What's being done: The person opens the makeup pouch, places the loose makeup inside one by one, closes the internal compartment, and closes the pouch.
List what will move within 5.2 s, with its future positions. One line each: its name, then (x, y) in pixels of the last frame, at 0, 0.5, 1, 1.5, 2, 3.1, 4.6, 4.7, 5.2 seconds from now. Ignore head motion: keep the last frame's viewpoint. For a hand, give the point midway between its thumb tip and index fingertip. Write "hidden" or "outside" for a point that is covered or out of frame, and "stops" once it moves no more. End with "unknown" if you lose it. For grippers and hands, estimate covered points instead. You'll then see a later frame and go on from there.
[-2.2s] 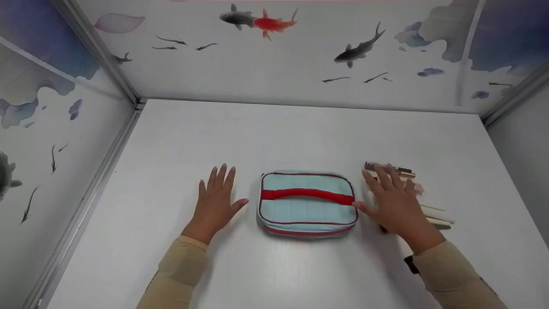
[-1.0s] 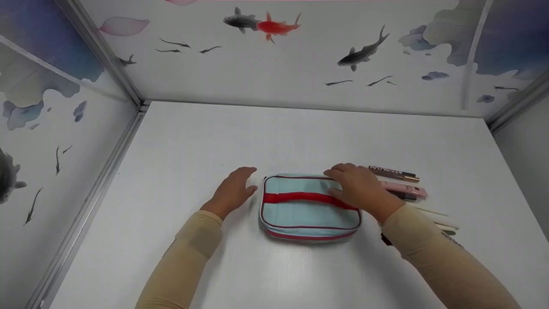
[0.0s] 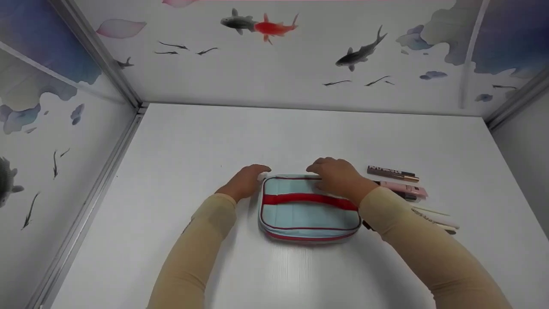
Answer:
left hand: (269, 176) (275, 180) (275, 181) (274, 181) (272, 182) (266, 187) (267, 190) (266, 189) (271, 193)
right hand: (315, 180) (311, 179) (306, 181) (303, 183) (310, 184) (317, 180) (334, 189) (333, 190) (336, 184)

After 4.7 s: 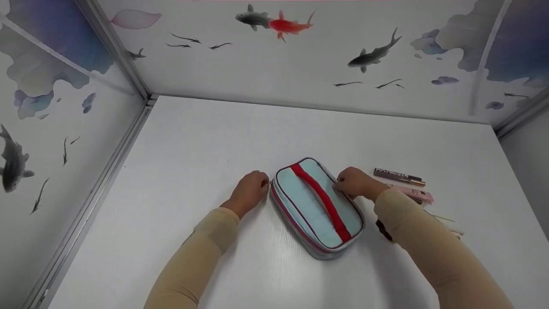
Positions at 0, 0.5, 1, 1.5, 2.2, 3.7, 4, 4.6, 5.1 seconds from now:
light blue makeup pouch with red handle and lining: (317, 207) (316, 199) (313, 189) (312, 179) (309, 181) (305, 177) (301, 172) (301, 164) (300, 164)
left hand: (273, 186) (277, 190) (286, 205) (295, 218) (276, 206) (271, 210) (274, 210) (288, 203) (290, 204)
right hand: (340, 190) (343, 185) (342, 178) (345, 176) (337, 185) (328, 187) (324, 183) (318, 180) (315, 181)

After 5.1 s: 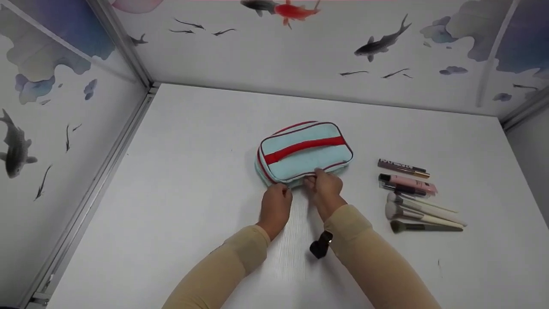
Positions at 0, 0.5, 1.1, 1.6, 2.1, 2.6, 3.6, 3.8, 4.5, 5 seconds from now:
light blue makeup pouch with red handle and lining: (305, 154) (303, 155) (304, 156) (303, 164) (304, 174) (304, 176) (311, 187) stops
left hand: (294, 194) (290, 199) (260, 176) (259, 157) (277, 165) (279, 176) (299, 205) (303, 210) (302, 213) (272, 184)
right hand: (320, 171) (317, 172) (317, 174) (327, 179) (330, 184) (334, 179) (339, 172) (337, 172) (340, 169) (362, 181)

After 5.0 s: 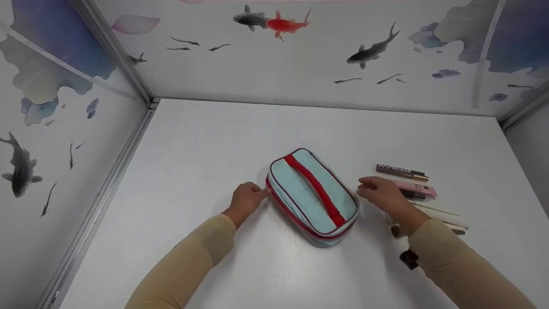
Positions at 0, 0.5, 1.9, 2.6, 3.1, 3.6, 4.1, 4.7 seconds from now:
left hand: (271, 193) (271, 167) (279, 166) (270, 177) (269, 188) (269, 197) (267, 202) (267, 203)
right hand: (360, 187) (365, 211) (352, 220) (356, 205) (356, 198) stops

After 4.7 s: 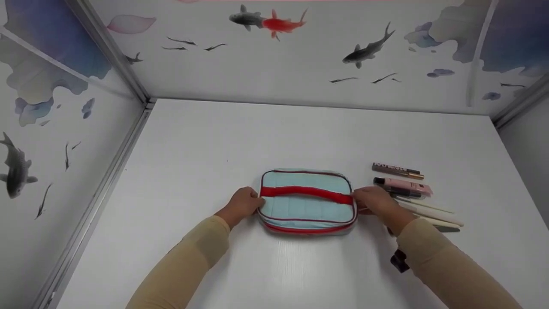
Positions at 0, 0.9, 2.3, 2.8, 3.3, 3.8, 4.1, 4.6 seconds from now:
left hand: (264, 202) (260, 198) (264, 198) (264, 192) (264, 183) (264, 172) (265, 166) (267, 159)
right hand: (354, 195) (364, 191) (356, 204) (358, 200) (360, 189) (359, 181) (360, 179) (358, 173)

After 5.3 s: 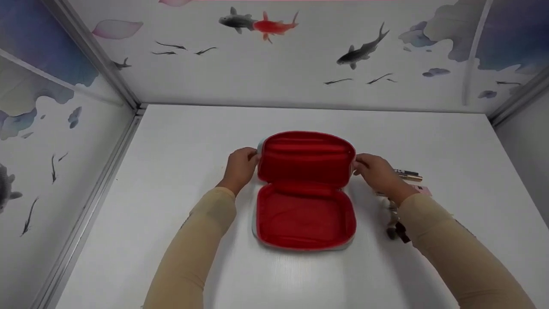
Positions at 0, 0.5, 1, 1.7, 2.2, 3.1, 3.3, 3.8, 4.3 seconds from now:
right hand: (354, 165) (354, 165) (355, 169) (351, 170) (355, 168) (372, 180) (375, 188) (390, 214) (399, 230)

